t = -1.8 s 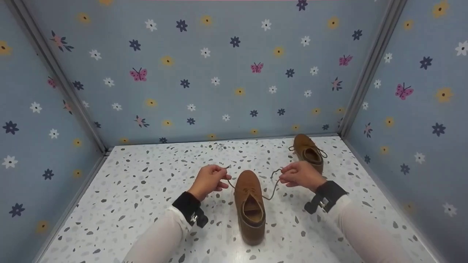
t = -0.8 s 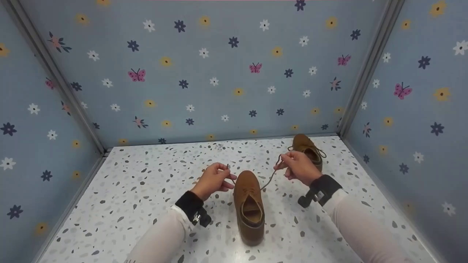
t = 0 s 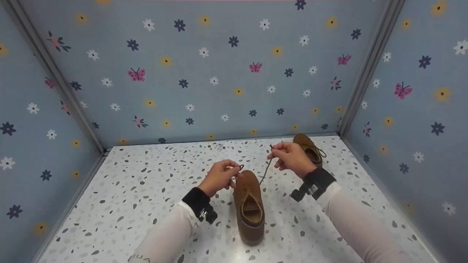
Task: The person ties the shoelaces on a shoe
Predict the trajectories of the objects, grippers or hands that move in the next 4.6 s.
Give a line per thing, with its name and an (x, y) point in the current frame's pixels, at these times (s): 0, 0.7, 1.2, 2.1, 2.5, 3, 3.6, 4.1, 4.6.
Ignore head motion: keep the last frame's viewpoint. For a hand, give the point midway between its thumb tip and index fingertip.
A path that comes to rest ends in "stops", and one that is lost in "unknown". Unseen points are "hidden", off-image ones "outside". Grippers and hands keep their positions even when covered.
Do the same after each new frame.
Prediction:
brown shoelace: (252, 186) (257, 178) (257, 176) (254, 179) (256, 178) stops
left hand: (235, 166) (254, 167) (255, 175) (249, 173) (246, 172) stops
right hand: (267, 149) (258, 144) (253, 145) (253, 185) (259, 180) (272, 175) (277, 176) (266, 166) (262, 169)

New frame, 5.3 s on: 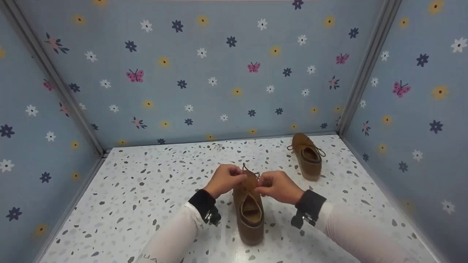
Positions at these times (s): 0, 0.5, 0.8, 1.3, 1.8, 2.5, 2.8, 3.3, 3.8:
right hand: (252, 187) (249, 192) (254, 189) (258, 181) (247, 180) (272, 159) (268, 153) stops

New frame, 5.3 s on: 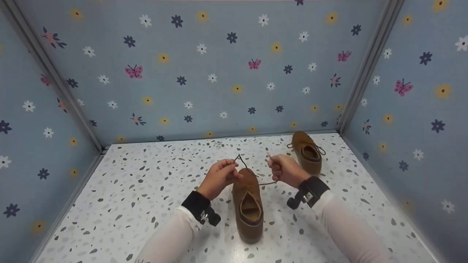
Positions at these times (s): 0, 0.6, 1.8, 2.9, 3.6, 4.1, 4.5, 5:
left hand: (231, 162) (225, 160) (221, 178) (215, 166) (220, 169) (234, 174) (230, 177) (231, 181)
right hand: (266, 158) (266, 156) (277, 168) (270, 169) (271, 170) (274, 165) stops

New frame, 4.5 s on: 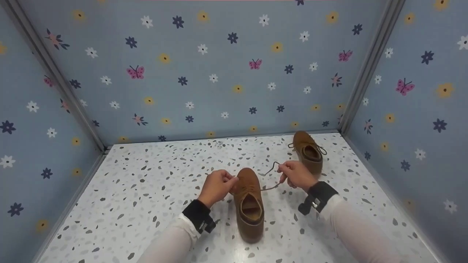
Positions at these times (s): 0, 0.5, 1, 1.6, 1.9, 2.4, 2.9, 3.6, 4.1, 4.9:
brown shoelace: (249, 189) (249, 189) (248, 188) (248, 185) (247, 185) (247, 186) (244, 186) (243, 184) (240, 182) (236, 187)
left hand: (231, 177) (232, 181) (227, 186) (229, 185) (230, 183) (230, 179) (232, 176) (230, 178) (221, 176) (224, 197)
right hand: (273, 166) (272, 165) (266, 163) (240, 153) (237, 160) (253, 168) (239, 189) (245, 181) (249, 176) (249, 171)

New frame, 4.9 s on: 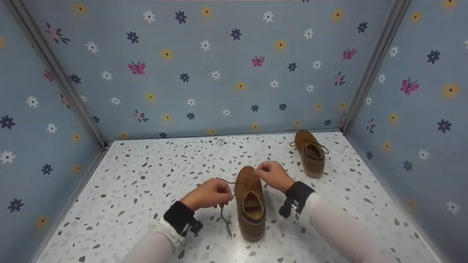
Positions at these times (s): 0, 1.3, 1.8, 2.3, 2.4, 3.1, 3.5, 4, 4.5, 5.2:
brown shoelace: (238, 186) (253, 187) (254, 192) (251, 190) (250, 188) (250, 182) (251, 181) (251, 182) stops
left hand: (226, 195) (252, 179) (255, 187) (243, 182) (239, 176) (243, 168) (246, 168) (246, 168) (243, 166) (234, 163)
right hand: (250, 169) (251, 168) (252, 168) (251, 168) (251, 168) (251, 169) (250, 169) (252, 174) (250, 183) (249, 175)

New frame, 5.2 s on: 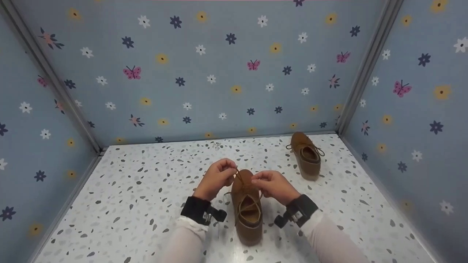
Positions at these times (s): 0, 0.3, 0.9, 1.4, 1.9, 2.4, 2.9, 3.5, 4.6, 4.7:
left hand: (231, 167) (228, 168) (229, 167) (227, 168) (226, 169) (224, 169) (224, 170) (222, 176) (222, 181) (222, 183)
right hand: (246, 179) (244, 183) (242, 184) (245, 186) stops

